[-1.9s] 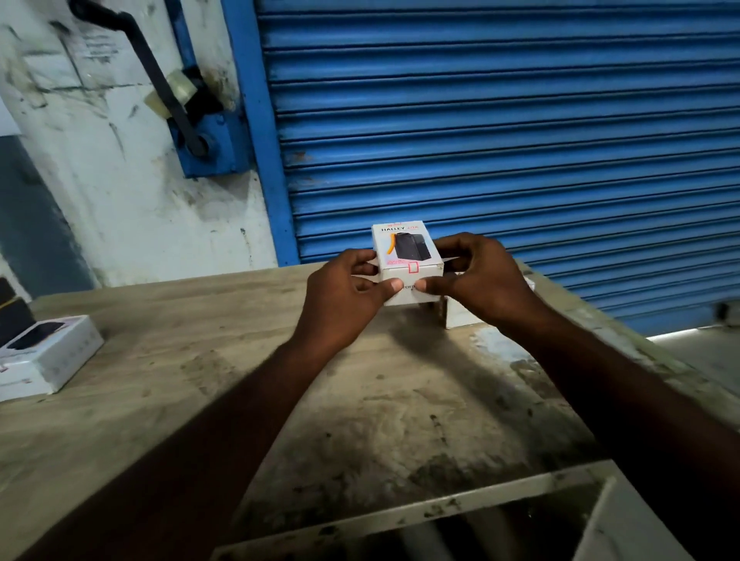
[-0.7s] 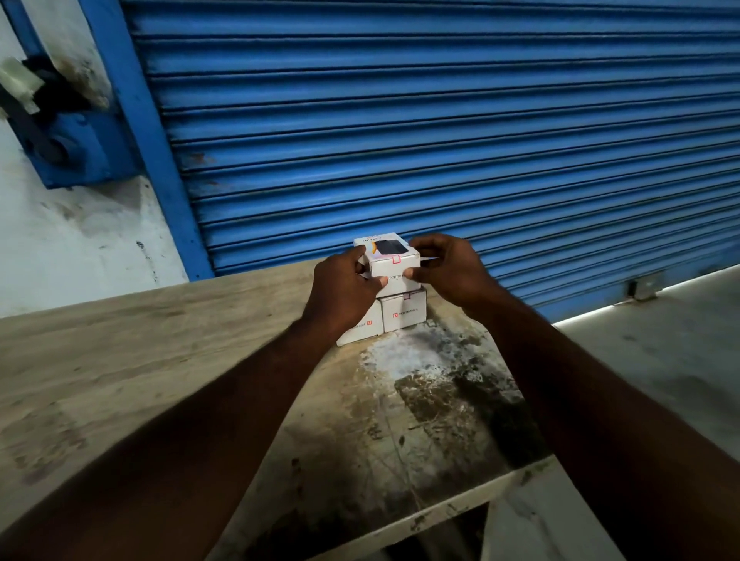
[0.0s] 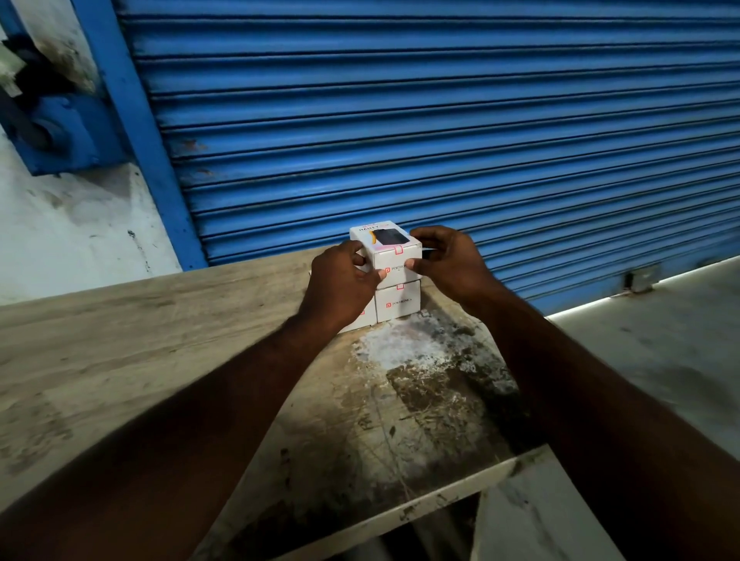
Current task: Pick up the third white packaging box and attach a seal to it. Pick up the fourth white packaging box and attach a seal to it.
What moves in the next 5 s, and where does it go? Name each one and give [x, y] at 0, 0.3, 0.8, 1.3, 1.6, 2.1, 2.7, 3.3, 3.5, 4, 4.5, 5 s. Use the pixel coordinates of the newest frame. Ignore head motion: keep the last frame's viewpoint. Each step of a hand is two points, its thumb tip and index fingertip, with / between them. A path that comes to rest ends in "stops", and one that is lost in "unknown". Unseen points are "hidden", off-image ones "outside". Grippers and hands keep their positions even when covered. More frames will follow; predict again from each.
white power bank box: [388, 252] [389, 251] [403, 244] [417, 237] stops
white power bank box: outside outside outside outside outside outside outside [56, 361] [77, 343] [60, 352] [78, 353] [63, 352]
left hand: [383, 271]/[370, 250] [382, 273]/[365, 249] [268, 282]/[256, 256] outside outside outside outside outside [9, 360]/[4, 354] outside [22, 395]/outside [2, 379]/outside
right hand: [409, 267]/[410, 239] [405, 266]/[414, 237] [305, 234]/[317, 214] outside outside outside outside [28, 412]/[14, 360] [54, 394]/[38, 343] [3, 372]/[28, 334] [31, 351]/[36, 308] [12, 360]/[11, 314]

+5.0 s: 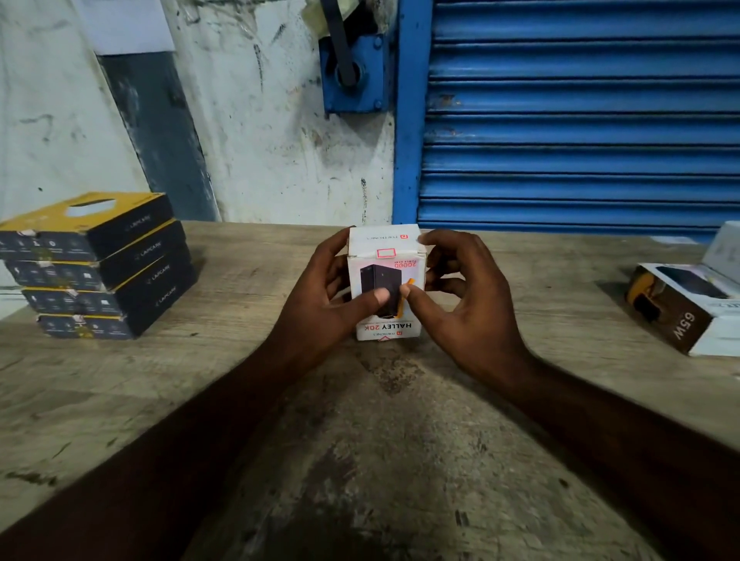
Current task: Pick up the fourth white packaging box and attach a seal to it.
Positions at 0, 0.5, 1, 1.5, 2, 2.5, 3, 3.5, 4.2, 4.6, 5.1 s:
small red-bordered seal sticker: [386, 253] [396, 269] [394, 270] [395, 271] [396, 270] [399, 269] [416, 258] [406, 259] [415, 252] stops
left hand: [380, 298]/[355, 235] [391, 296]/[358, 233] [384, 284]/[374, 232] [385, 285]/[381, 245] stops
right hand: [407, 284]/[421, 240] [411, 278]/[420, 252] [409, 279]/[418, 262] [409, 276]/[408, 267] [412, 272]/[408, 268] [415, 268]/[411, 265] [426, 254]/[424, 249] [417, 263]/[414, 254] [419, 257]/[417, 232] [416, 258]/[421, 250] [420, 253]/[410, 230]

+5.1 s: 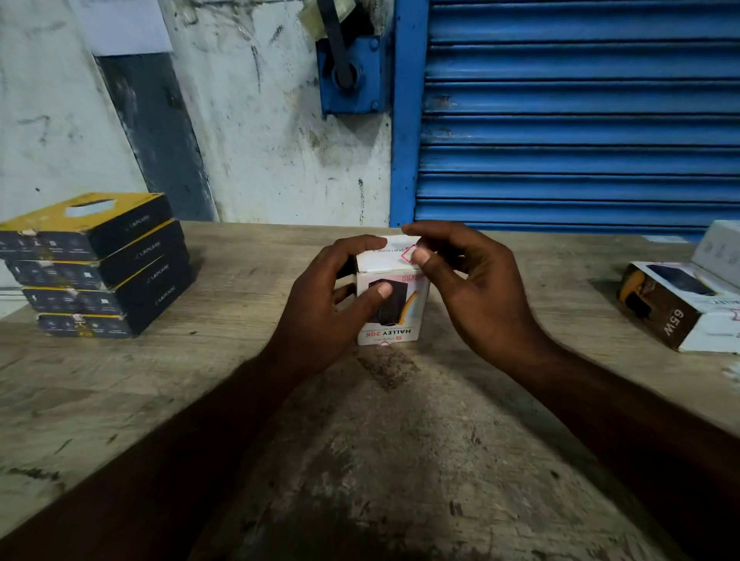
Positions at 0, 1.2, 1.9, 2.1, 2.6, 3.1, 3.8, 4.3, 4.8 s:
small red-bordered seal sticker: [410, 253] [407, 258] [399, 268] stops
right hand: [415, 252]/[405, 229] [404, 259]/[402, 256] [390, 280]/[393, 259] [395, 282]/[395, 265] [398, 271]/[394, 259] [397, 269]/[396, 259] [399, 280]/[399, 256] [397, 272]/[403, 236] [406, 269]/[405, 239]

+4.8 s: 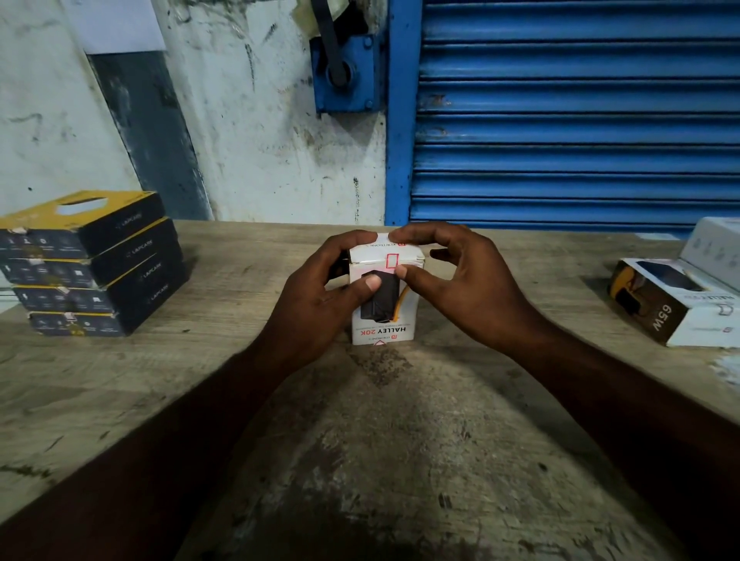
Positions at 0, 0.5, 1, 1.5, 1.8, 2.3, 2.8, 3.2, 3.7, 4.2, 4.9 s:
left hand: [374, 278]/[373, 238] [375, 277]/[372, 238] [373, 277]/[375, 237] [370, 271]/[370, 230] [363, 272]/[367, 235] [361, 271]/[369, 231] [365, 269]/[366, 229] [381, 266]/[361, 225] [385, 264]/[361, 224] [377, 268]/[359, 224] [377, 267]/[357, 224]
right hand: [398, 265]/[396, 235] [397, 264]/[397, 236] [396, 262]/[401, 238] [401, 262]/[408, 245] stops

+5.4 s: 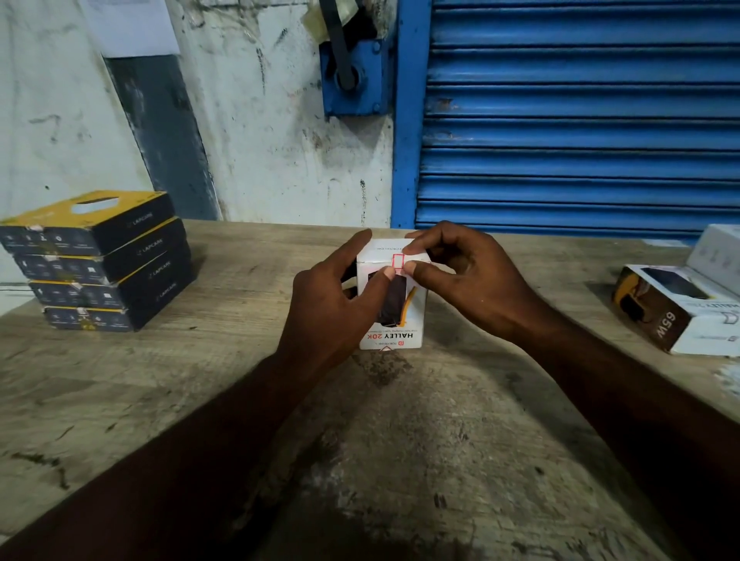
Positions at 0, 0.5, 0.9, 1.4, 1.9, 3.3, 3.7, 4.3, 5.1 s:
white power bank box: [392, 294] [392, 294] [392, 294] [396, 296] [409, 298] [407, 301] [402, 302] [389, 283] [379, 262]
small red-bordered seal sticker: [398, 261] [398, 261] [398, 260] [403, 270] [418, 283] [416, 281] [410, 280] [397, 271] hidden
left hand: [384, 269]/[362, 227] [373, 274]/[358, 227] [377, 275]/[361, 228] [379, 284]/[370, 230] [391, 288]/[385, 229] [387, 290]/[378, 238] [384, 291]/[376, 238] [371, 285]/[362, 237] [381, 279]/[352, 230]
right hand: [405, 265]/[408, 252] [401, 267]/[407, 254] [399, 263]/[407, 253] [399, 274]/[411, 242] [407, 268]/[415, 238] [403, 260]/[407, 243] [401, 273]/[400, 247] [404, 252]/[392, 241] [397, 257]/[392, 226]

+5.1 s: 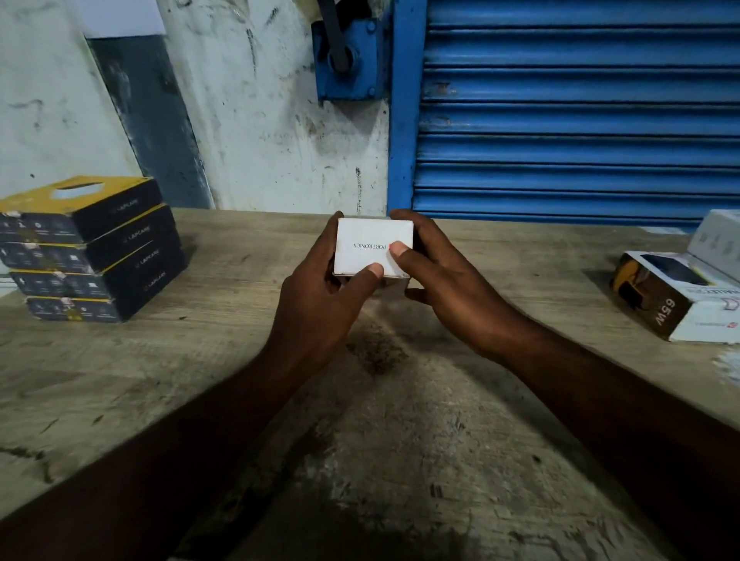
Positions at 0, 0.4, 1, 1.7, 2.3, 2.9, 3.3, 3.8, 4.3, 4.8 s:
white power bank box: [373, 249] [375, 251] [371, 253] [377, 254] [370, 260] [372, 283] [380, 283] [385, 284] [365, 269] [359, 284]
small red-bordered seal sticker: hidden hidden hidden [379, 279] [370, 282] [370, 252] [383, 255] [390, 247] [369, 217] [355, 232]
left hand: [375, 265]/[346, 215] [350, 263]/[350, 217] [368, 267]/[339, 214] [360, 259]/[342, 213] [341, 246]/[339, 217] [368, 251]/[346, 218] [373, 270]/[352, 211] [382, 297]/[372, 247] [352, 253]/[326, 243] [339, 258]/[332, 259]
right hand: [392, 243]/[386, 211] [376, 275]/[398, 207] [389, 249]/[396, 200] [383, 257]/[394, 212] [365, 307]/[394, 219] [380, 274]/[377, 231] [387, 256]/[380, 233] [392, 261]/[387, 239] [390, 263]/[410, 226] [362, 329]/[367, 246]

